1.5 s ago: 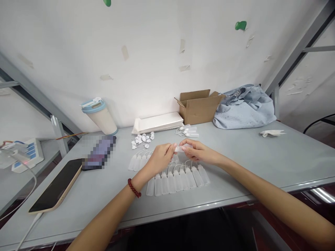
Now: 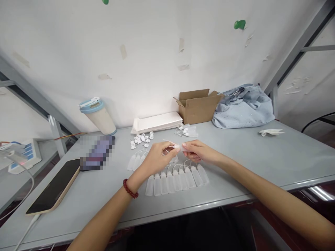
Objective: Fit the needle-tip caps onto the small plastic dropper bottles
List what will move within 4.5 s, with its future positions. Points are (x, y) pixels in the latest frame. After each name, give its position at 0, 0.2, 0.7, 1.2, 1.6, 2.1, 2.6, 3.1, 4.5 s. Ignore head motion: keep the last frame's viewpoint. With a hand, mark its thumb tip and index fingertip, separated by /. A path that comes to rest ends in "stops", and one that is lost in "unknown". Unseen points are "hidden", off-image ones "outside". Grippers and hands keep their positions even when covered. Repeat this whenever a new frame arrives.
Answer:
small translucent dropper bottle: (184, 149) (183, 148) (186, 148) (186, 148) (188, 149) (186, 149) (191, 136) (193, 135) (194, 136)
white needle-tip cap: (177, 148) (177, 148) (181, 150) (180, 150) (183, 150) (181, 149) (185, 136) stops
small translucent dropper bottle: (203, 175) (203, 175) (203, 175) (203, 175) (203, 175) (203, 175) (203, 175) (203, 175) (212, 172)
left hand: (180, 149)/(180, 152) (180, 147)/(177, 158) (182, 153)/(178, 161) (182, 151)/(173, 165) (185, 153)/(179, 160) (182, 146)/(177, 163) (171, 144)/(172, 143) (145, 144)/(148, 143) (153, 142)/(152, 143)
right hand: (182, 143)/(188, 156) (181, 146)/(184, 154) (183, 142)/(193, 151) (183, 144)/(191, 152) (184, 141)/(194, 151) (185, 144)/(188, 153) (193, 130)/(193, 139) (189, 135)/(188, 132) (205, 173)/(219, 171)

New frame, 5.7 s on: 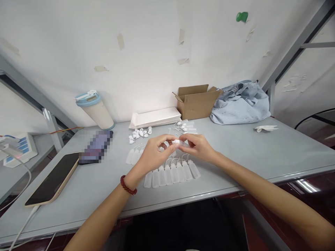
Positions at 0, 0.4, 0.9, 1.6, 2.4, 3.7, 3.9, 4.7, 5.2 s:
small translucent dropper bottle: (183, 143) (181, 142) (175, 131) (176, 139) (176, 142) (174, 141) (174, 141) (177, 143) (190, 118)
white needle-tip cap: (176, 142) (174, 141) (169, 134) (170, 143) (171, 145) (170, 144) (172, 144) (172, 146) (184, 119)
left hand: (178, 143)/(180, 142) (176, 141)/(176, 143) (170, 136)/(172, 135) (168, 137)/(165, 149) (172, 142)/(172, 153) (170, 145)/(170, 153) (170, 147)/(173, 150) (171, 146)/(172, 155) (140, 133)/(143, 134)
right hand: (178, 146)/(180, 144) (178, 145)/(177, 142) (174, 137)/(170, 135) (178, 146)/(174, 138) (179, 145)/(175, 143) (177, 140)/(177, 144) (176, 136)/(179, 144) (176, 139)/(178, 147) (190, 120)/(189, 122)

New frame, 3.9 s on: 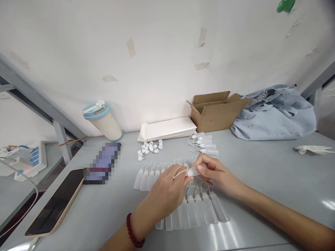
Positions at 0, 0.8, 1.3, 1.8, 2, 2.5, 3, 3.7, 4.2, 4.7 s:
small translucent dropper bottle: (195, 171) (198, 174) (212, 137) (209, 135) stops
white needle-tip cap: (189, 172) (191, 175) (204, 136) (202, 134) (201, 135) stops
small translucent dropper bottle: (220, 208) (220, 208) (220, 208) (220, 208) (220, 208) (220, 208) (221, 208) (206, 167) (196, 177) (200, 174)
white needle-tip cap: hidden hidden hidden (141, 158) (140, 158) (138, 161) (154, 160) (173, 162) (186, 172) (190, 173)
left hand: (188, 177)/(191, 180) (189, 177)/(191, 187) (151, 152)/(153, 153) (138, 157)/(141, 156) (139, 158)/(141, 157) (139, 161)/(140, 160) (155, 161)/(153, 161) (175, 163)/(173, 163) (186, 172)/(187, 174) (188, 172)/(191, 176)
right hand: (197, 165)/(199, 173) (196, 168)/(198, 176) (211, 139)/(208, 139) (209, 137)/(207, 134) (209, 137)/(206, 134) (223, 134)/(218, 134) (225, 198)/(241, 200) (204, 170)/(213, 178) (197, 176)/(197, 189) (200, 164)/(197, 169)

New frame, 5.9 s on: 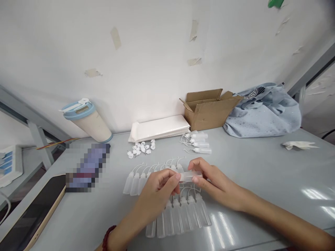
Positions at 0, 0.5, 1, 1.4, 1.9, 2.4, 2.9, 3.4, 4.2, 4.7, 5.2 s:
small translucent dropper bottle: (193, 177) (193, 176) (195, 180) (196, 179) (195, 183) (197, 181) (198, 181) (196, 178) (207, 139) (206, 139) (201, 140)
white needle-tip cap: (181, 177) (184, 178) (184, 182) (186, 182) (183, 183) (186, 185) (186, 184) (186, 181) (196, 138) (196, 139) hidden
left hand: (180, 173)/(179, 191) (182, 183)/(185, 185) (183, 178)/(184, 202) (184, 187)/(186, 193) (183, 178)/(183, 202) (185, 189)/(188, 197) (185, 182)/(184, 202) (185, 185)/(186, 191) (149, 152)/(150, 150) (148, 153)/(148, 152) (148, 156)/(149, 154)
right hand: (191, 176)/(189, 173) (193, 169)/(192, 182) (195, 185)/(190, 177) (192, 173)/(198, 180) (192, 190)/(190, 184) (192, 178)/(196, 185) (193, 184)/(193, 183) (191, 176)/(194, 181) (205, 140)/(203, 137) (204, 141)/(203, 138) (202, 152)/(203, 154)

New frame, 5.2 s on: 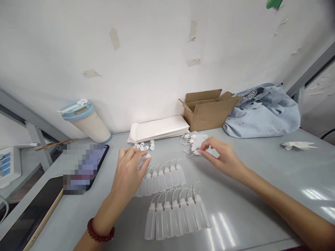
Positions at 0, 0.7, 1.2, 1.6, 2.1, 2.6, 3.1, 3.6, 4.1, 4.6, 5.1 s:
small translucent dropper bottle: (203, 213) (207, 201) (193, 181) (192, 180) (194, 182) (193, 185) (193, 183) (191, 186) (187, 177) (188, 178) (189, 179)
white needle-tip cap: (148, 155) (157, 160) (177, 174) (181, 179) (183, 181) (182, 184) (183, 182) (182, 184) (174, 176) (176, 177) (180, 180)
left hand: (148, 157)/(148, 155) (158, 163)/(159, 162) (178, 176)/(181, 173) (180, 182)/(184, 179) (181, 184)/(187, 181) (183, 187)/(187, 185) (182, 182)/(183, 191) (185, 185)/(186, 191) (177, 176)/(178, 179) (177, 175)/(177, 190) (181, 185)/(184, 186)
right hand: (201, 152)/(202, 155) (200, 194)/(219, 199) (190, 178)/(190, 184) (188, 172)/(188, 184) (188, 169)/(189, 175) (187, 173)/(187, 175) (187, 170)/(187, 172) (185, 173)/(187, 173) (187, 176)/(187, 182) (190, 181)/(184, 175) (190, 173)/(189, 186)

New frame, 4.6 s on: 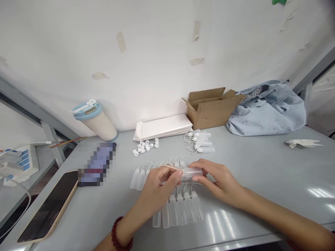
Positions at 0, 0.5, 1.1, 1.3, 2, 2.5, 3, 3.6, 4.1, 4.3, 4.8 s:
small translucent dropper bottle: (192, 173) (193, 173) (196, 177) (195, 178) (204, 140) (205, 142) (203, 141) (208, 141) (203, 140) stops
white needle-tip cap: (181, 172) (185, 175) (185, 178) (187, 180) (195, 140) (196, 142) (195, 141) (198, 139) (195, 140) stops
white needle-tip cap: hidden hidden hidden hidden hidden hidden hidden (147, 148) (150, 149) (151, 151) (158, 154)
left hand: (181, 170)/(182, 184) (185, 179)/(188, 180) (186, 178)/(180, 197) (186, 183)/(187, 193) (146, 151)/(152, 148) (145, 150)/(152, 147) (145, 153)/(151, 150) (147, 150)/(147, 149) (150, 152)/(151, 150) (151, 153)/(153, 151) (158, 157)/(158, 155)
right hand: (194, 176)/(188, 170) (194, 168)/(193, 181) (195, 177)/(191, 184) (193, 170)/(200, 185) (203, 144)/(198, 139) (203, 145)/(198, 141) (200, 144)/(197, 140) (204, 140)/(204, 137) (193, 161)/(190, 157) (186, 177)/(183, 174) (185, 176)/(183, 175)

